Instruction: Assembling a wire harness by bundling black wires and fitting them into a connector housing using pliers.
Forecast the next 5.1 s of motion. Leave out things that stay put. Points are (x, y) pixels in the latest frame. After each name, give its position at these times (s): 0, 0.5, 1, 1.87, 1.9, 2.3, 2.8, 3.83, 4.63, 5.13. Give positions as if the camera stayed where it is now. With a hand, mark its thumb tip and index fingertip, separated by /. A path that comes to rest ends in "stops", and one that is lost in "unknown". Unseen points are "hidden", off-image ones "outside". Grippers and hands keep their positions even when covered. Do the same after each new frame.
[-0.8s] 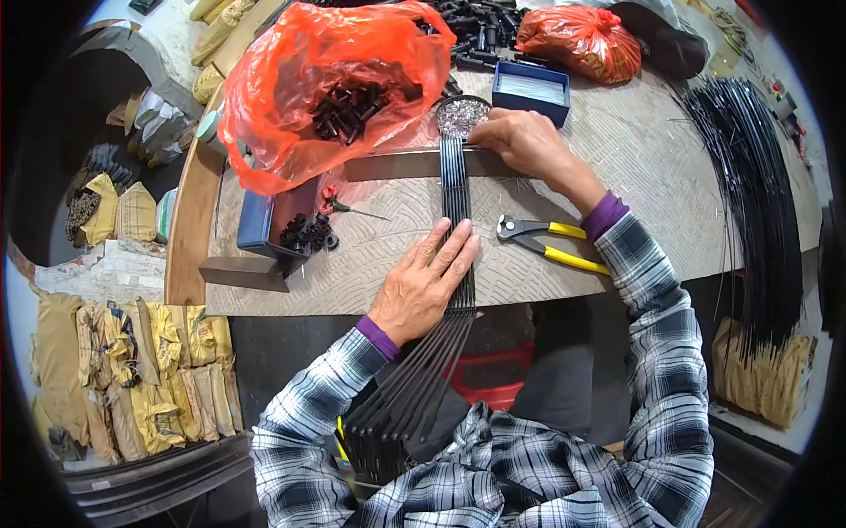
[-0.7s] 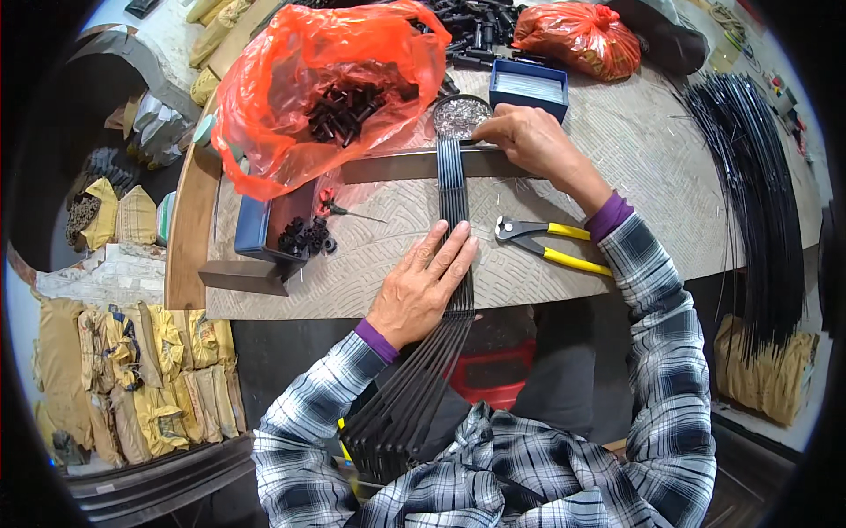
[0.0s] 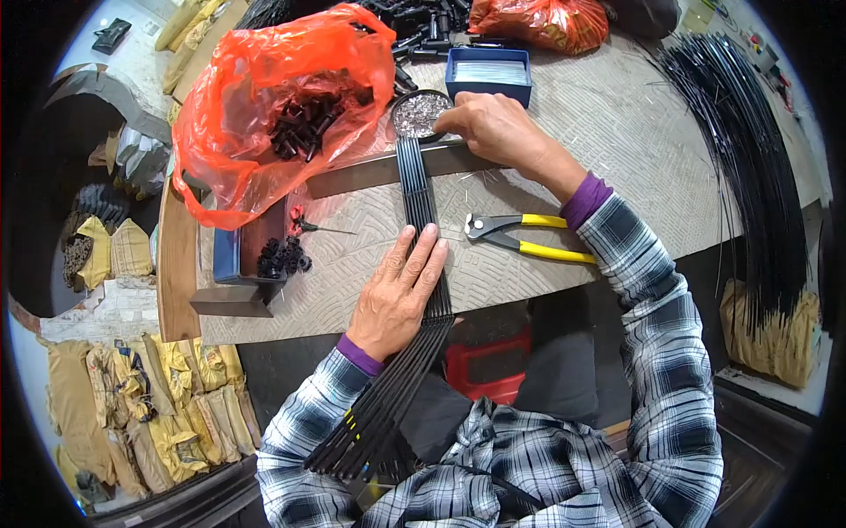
left hand: (421, 285)/(446, 244) (447, 306)/(442, 243) (449, 302)/(448, 244) (465, 321)/(444, 237) (466, 324)/(442, 236) (462, 317)/(446, 239) (467, 335)/(452, 251) unknown
right hand: (456, 127)/(441, 125) (448, 127)/(435, 125) (447, 124)/(434, 125) (467, 117)/(459, 120) (467, 117)/(459, 120) (452, 120)/(448, 118) (486, 65)/(486, 60) (467, 133)/(454, 130) (461, 132)/(447, 133) (467, 130)/(465, 127)

